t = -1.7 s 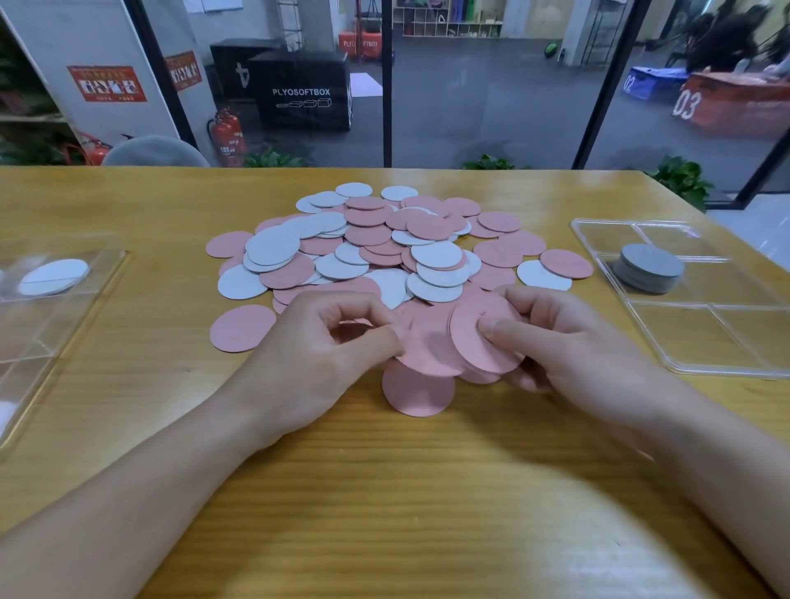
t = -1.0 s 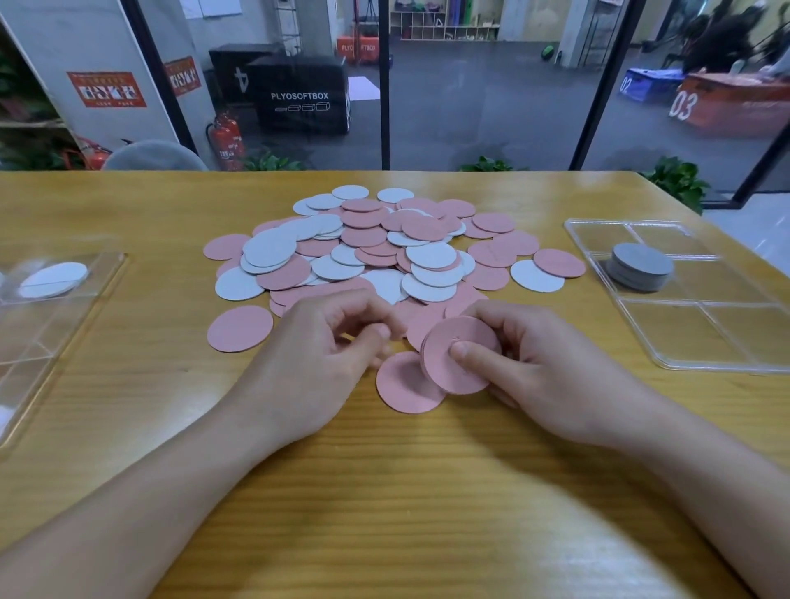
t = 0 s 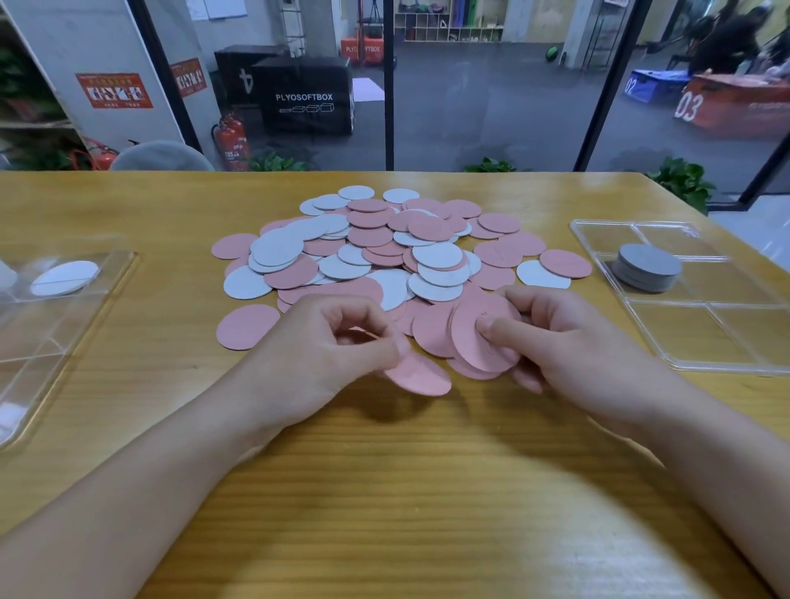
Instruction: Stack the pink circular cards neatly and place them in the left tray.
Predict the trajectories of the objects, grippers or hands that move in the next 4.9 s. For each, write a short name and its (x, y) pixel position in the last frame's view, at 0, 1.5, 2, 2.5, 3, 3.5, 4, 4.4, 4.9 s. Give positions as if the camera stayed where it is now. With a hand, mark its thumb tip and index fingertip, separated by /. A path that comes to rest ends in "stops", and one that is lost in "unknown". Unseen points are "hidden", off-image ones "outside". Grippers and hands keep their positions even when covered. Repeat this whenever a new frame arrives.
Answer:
stack of pink circular cards: (484, 332) (505, 314) (495, 324) (492, 327) (514, 308) (507, 317) (486, 332) (525, 305) (519, 304)
pink circular card: hidden hidden hidden hidden (485, 338) (485, 338) (485, 339) (485, 340) (460, 335)
left hand: (397, 351)/(393, 356) (404, 310)/(407, 306) (414, 336)/(415, 301) (417, 290)/(445, 281) (457, 346)/(437, 305) (420, 318)/(415, 319) (433, 331)/(446, 300) (481, 336)/(469, 311) (442, 327)/(433, 319)
right hand: (490, 325)/(515, 350) (507, 306)/(517, 332) (498, 317)/(485, 330) (495, 319)/(494, 338) (513, 298)/(521, 324) (505, 310)/(500, 331) (490, 321)/(481, 342) (526, 298)/(542, 321) (520, 297)/(528, 321)

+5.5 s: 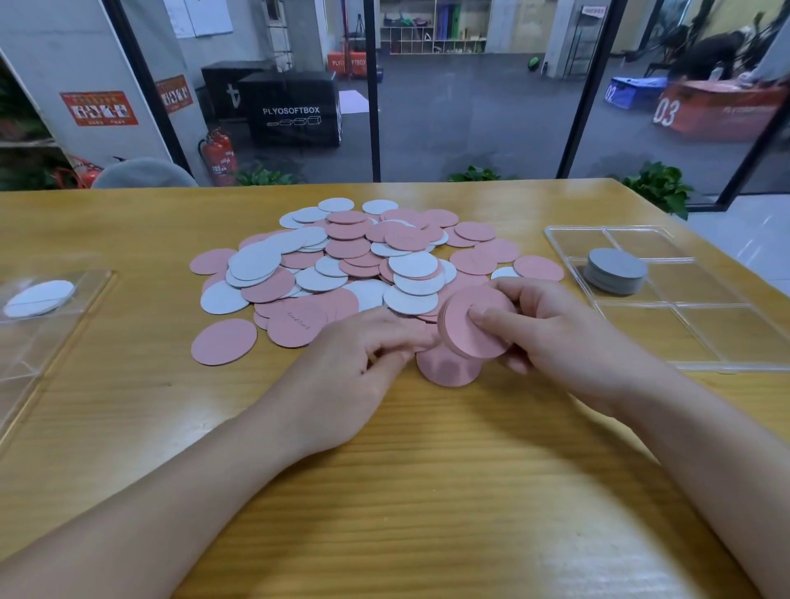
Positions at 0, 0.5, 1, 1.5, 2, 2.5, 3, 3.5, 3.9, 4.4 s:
stack of pink circular cards: (476, 322) (472, 330) (467, 333) (449, 347) (418, 356) (404, 370) (309, 448) stops
stack of pink circular cards: hidden hidden hidden hidden hidden hidden hidden hidden (292, 317) (376, 344)
pink circular card: (448, 364) (415, 387) (389, 369) (400, 377) hidden hidden hidden hidden hidden hidden
left hand: (399, 347)/(432, 340) (417, 402)/(383, 366) (382, 377)/(378, 340) (378, 364)/(383, 323) (398, 380)/(412, 350) (389, 392)/(373, 388) (286, 415)/(275, 422) (306, 333)/(277, 329) (288, 320)/(282, 307) (284, 310)/(286, 311)
right hand: (480, 315)/(479, 333) (475, 320)/(472, 337) (472, 324)/(466, 341) (451, 337)/(451, 355) (420, 364)/(419, 355) (412, 367)/(408, 359) (302, 416)/(328, 415) (341, 333)/(357, 349) (342, 343)/(346, 339) (364, 343)/(373, 351)

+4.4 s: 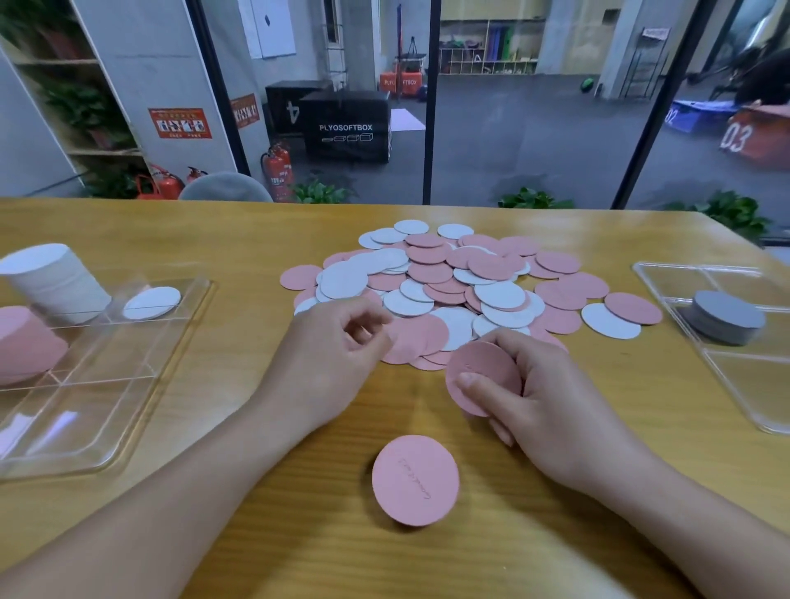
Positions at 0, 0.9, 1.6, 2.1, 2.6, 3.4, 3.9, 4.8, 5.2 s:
stack of pink circular cards: (483, 378) (487, 373) (469, 386) (466, 389) (465, 391) (478, 379) (483, 376) (484, 371) (491, 364)
pink circular card: hidden hidden hidden (353, 364) (355, 370) (419, 384) hidden hidden hidden
pink circular card: hidden (423, 335) (423, 335) (423, 335) (423, 335) (423, 335) (427, 333) (412, 359) (424, 369)
left hand: (386, 334)/(389, 335) (396, 338)/(400, 352) (355, 353)/(361, 347) (361, 400)/(365, 361) (373, 382)/(354, 357) (398, 372)/(404, 336) (408, 331)/(419, 320) (392, 336)/(394, 343) (408, 373)/(405, 336)
right hand: (470, 376)/(480, 386) (485, 356)/(505, 386) (472, 383)/(490, 400) (461, 387)/(483, 401) (462, 387)/(480, 401) (474, 370)/(487, 392) (481, 367)/(501, 388) (481, 361)/(498, 384) (484, 352)/(496, 378)

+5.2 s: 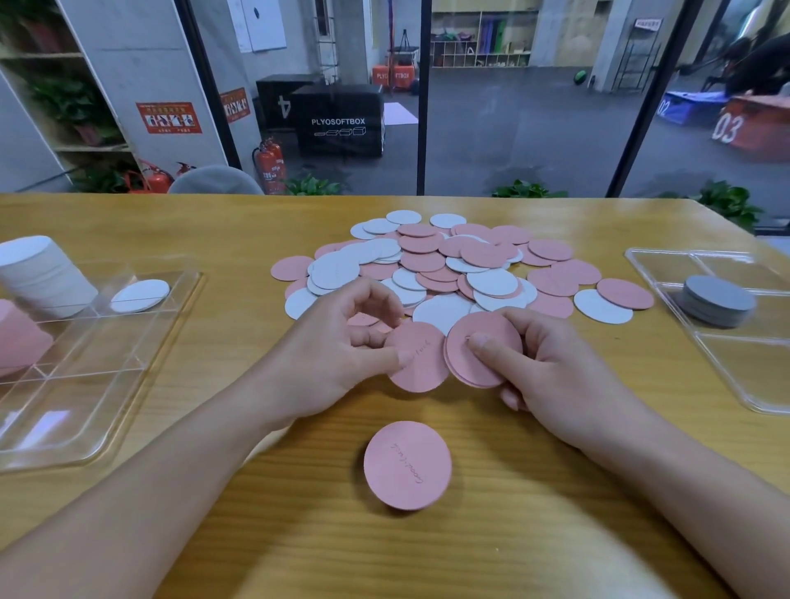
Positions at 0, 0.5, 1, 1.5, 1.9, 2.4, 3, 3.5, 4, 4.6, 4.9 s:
stack of pink circular cards: (483, 350) (474, 356) (473, 359) (477, 356) (486, 345) (470, 362) (468, 371) (478, 352) (471, 359) (449, 374) (440, 355)
pink circular card: hidden hidden (422, 336) (405, 344) (414, 330) (437, 365) hidden hidden hidden hidden hidden
pink circular card: hidden hidden hidden (398, 378) (398, 378) (398, 378) (399, 375) (397, 355) (429, 373) hidden hidden
left hand: (400, 361)/(396, 324) (397, 335)/(407, 329) (440, 345)/(416, 335) (381, 338)/(384, 347) (376, 312)/(386, 338) (407, 351)/(426, 344) (397, 396)/(401, 352) (389, 315)/(378, 344) (404, 348)/(417, 325) (423, 390)/(421, 390) (414, 371)/(394, 380)
right hand: (475, 337)/(488, 364) (474, 345)/(488, 371) (471, 348)/(487, 371) (474, 345)/(493, 373) (482, 331)/(490, 359) (468, 351)/(469, 362) (466, 361)/(482, 379) (478, 341)/(505, 370) (469, 349)/(488, 372) (446, 382)/(469, 387) (471, 344)/(475, 349)

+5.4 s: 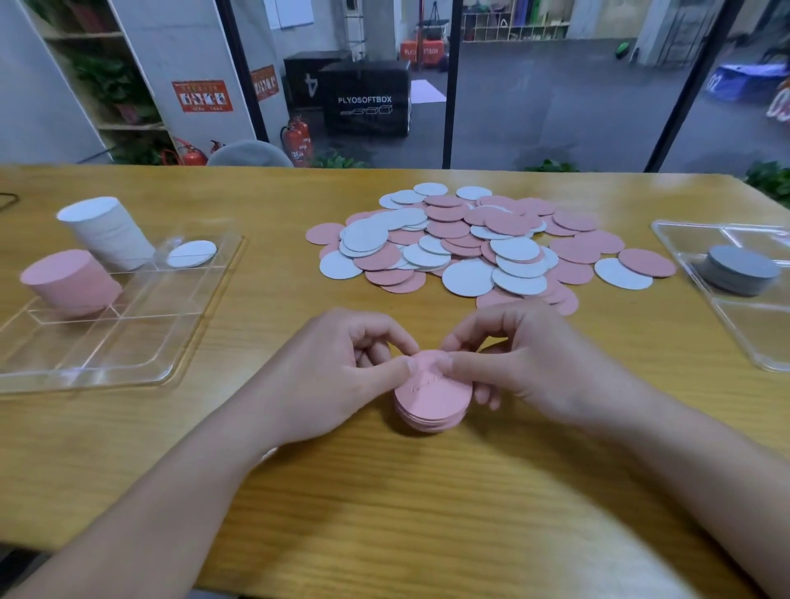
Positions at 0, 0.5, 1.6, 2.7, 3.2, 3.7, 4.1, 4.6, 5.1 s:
stack of pink circular cards: hidden hidden hidden (508, 295) (518, 279) (503, 289) (522, 285) (519, 287) (516, 280)
pink circular card: hidden hidden hidden (463, 289) (459, 270) hidden hidden hidden hidden
pile of pink and white cards: (463, 245) (463, 245) (452, 267) stops
left hand: (408, 362)/(411, 359) (412, 270)/(411, 262) (441, 262)/(437, 256) (479, 309)/(471, 266) (436, 249)/(435, 264) (462, 285)/(475, 249) (480, 270)/(457, 269) (474, 290)/(462, 268) (457, 272)/(461, 279)
right hand: (446, 366)/(452, 361) (444, 308)/(449, 302) (484, 294)/(478, 263) (501, 304)/(507, 286) (529, 269)/(533, 281) (505, 285)/(507, 278) (521, 281)/(531, 298) (518, 281)/(531, 301) (518, 274)/(536, 293)

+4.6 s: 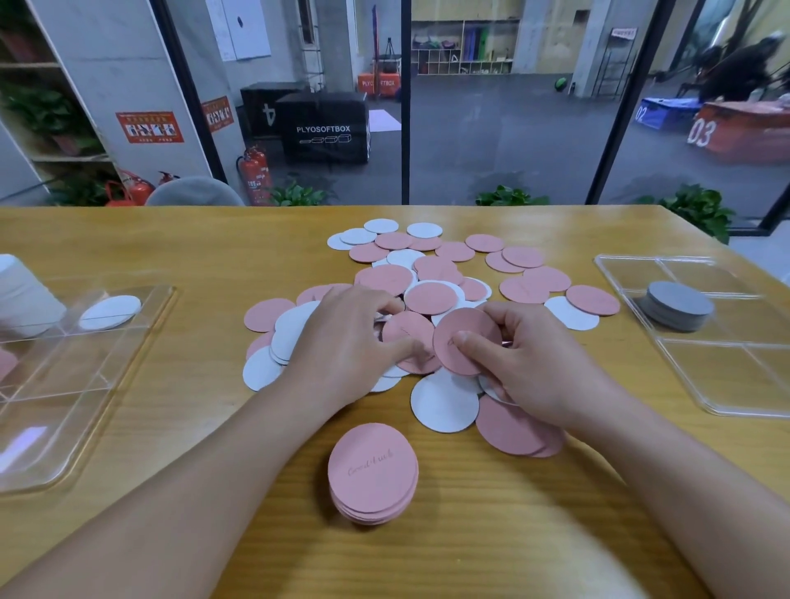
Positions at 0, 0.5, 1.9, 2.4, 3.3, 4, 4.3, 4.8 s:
stack of pink circular cards: (467, 341) (461, 336) (448, 348) (439, 369) (434, 372) (434, 359) (425, 366) (427, 371)
pink circular card: (407, 336) (421, 360) hidden hidden hidden hidden hidden hidden
pink circular card: hidden hidden hidden hidden (328, 362) (385, 367) hidden hidden
pink circular card: hidden hidden hidden (316, 413) (316, 413) (316, 413) (316, 413) (367, 429)
left hand: (422, 345)/(409, 321) (400, 330)/(404, 338) (395, 328)/(405, 336) (338, 353)/(350, 343) (338, 366)/(326, 343) (360, 365)/(361, 328) (357, 362)/(369, 329) (381, 397)/(390, 354)
right hand: (465, 335)/(479, 356) (463, 331)/(483, 349) (448, 341)/(445, 342) (439, 361)/(458, 377) (433, 364)/(456, 377) (435, 352)/(437, 357) (428, 364)/(443, 378) (429, 367)/(448, 385)

